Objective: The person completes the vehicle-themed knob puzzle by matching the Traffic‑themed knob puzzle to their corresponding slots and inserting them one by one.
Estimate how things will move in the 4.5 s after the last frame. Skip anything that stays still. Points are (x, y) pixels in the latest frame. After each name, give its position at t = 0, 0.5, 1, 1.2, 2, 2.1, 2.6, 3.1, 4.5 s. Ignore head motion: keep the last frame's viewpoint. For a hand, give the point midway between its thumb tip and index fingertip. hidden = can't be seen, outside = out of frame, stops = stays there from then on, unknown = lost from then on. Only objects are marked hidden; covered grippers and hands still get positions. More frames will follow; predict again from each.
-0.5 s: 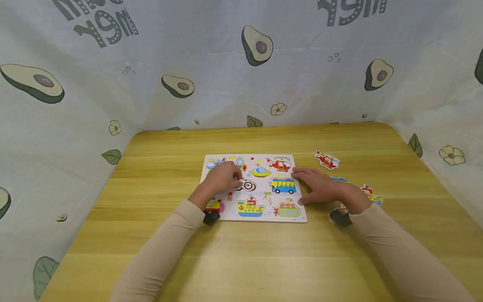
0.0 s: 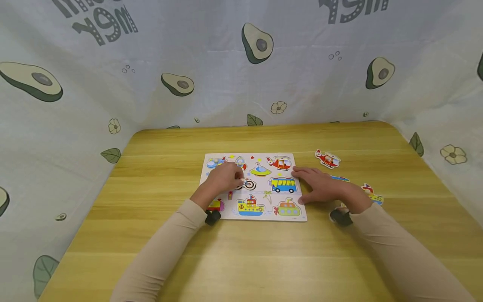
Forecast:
left hand: (251, 184) (254, 185) (252, 186) (250, 186) (204, 183) (206, 186) (210, 191) stops

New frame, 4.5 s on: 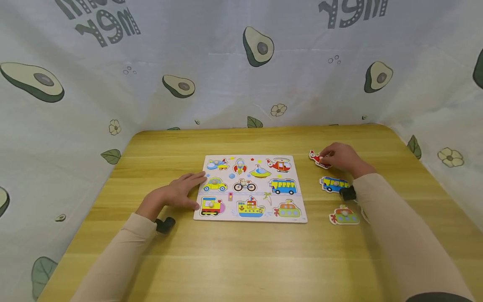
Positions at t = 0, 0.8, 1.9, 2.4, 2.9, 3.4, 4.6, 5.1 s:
red helicopter puzzle piece: (321, 160) (288, 160) (280, 165) stops
blue bus puzzle piece: (335, 185) (335, 185) (335, 185) (335, 185) (335, 185) (335, 185) (335, 184) (318, 179)
right hand: (331, 159) (299, 159) (288, 167) (287, 167) (295, 164) (335, 176) (342, 185) (327, 181)

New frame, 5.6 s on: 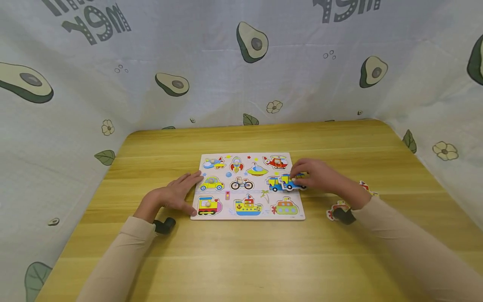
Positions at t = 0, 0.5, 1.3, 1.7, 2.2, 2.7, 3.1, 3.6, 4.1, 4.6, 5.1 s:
blue bus puzzle piece: (292, 182) (283, 184) stops
yellow and blue ship puzzle piece: (365, 190) (365, 190) (365, 190) (365, 190) (365, 190) (365, 190) (364, 193) (363, 192) (353, 182) (314, 191) (278, 195)
right hand: (302, 183) (293, 187) (289, 185) (288, 186) (325, 171) (368, 184) (374, 190) (372, 192) (363, 181) (323, 191) (287, 194)

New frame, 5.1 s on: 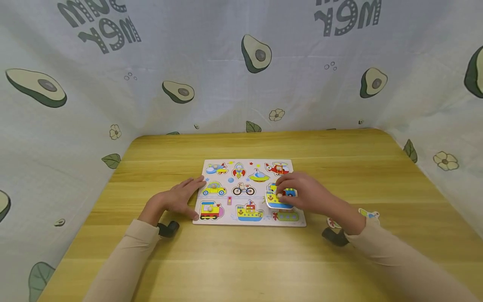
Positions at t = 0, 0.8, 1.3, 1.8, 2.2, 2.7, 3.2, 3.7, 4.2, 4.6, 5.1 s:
yellow and blue ship puzzle piece: (279, 200) (252, 211) stops
yellow flying saucer puzzle piece: (370, 216) (370, 216) (370, 216) (370, 216) (370, 216) (370, 216) (370, 216) (368, 217) (366, 215) (338, 206) (297, 211)
right hand: (288, 200) (262, 212) (257, 212) (257, 212) (267, 214) (352, 207) (377, 216) (382, 222) (380, 218) (351, 208) (309, 214)

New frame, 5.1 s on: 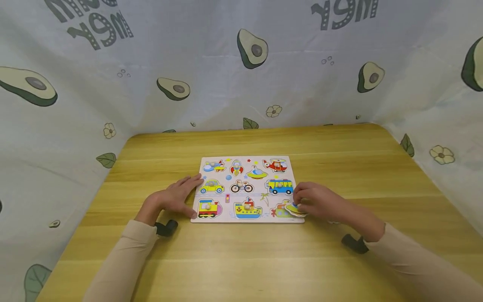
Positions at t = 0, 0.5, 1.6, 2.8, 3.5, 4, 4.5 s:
yellow flying saucer puzzle piece: (296, 209) (289, 209) (255, 177) (256, 173) stops
right hand: (307, 210) (299, 211) (263, 177) (264, 173) (290, 164) (322, 177) (345, 196)

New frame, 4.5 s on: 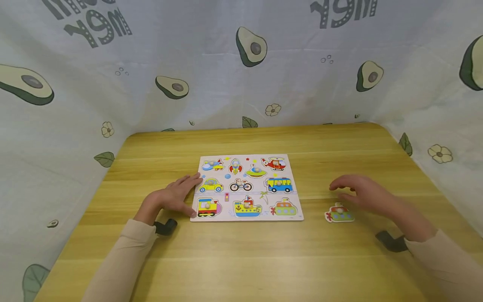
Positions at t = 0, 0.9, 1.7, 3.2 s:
green submarine puzzle piece: (340, 214) (339, 214) (324, 207) (284, 209)
right hand: (345, 195) (348, 213) (335, 207) (293, 209)

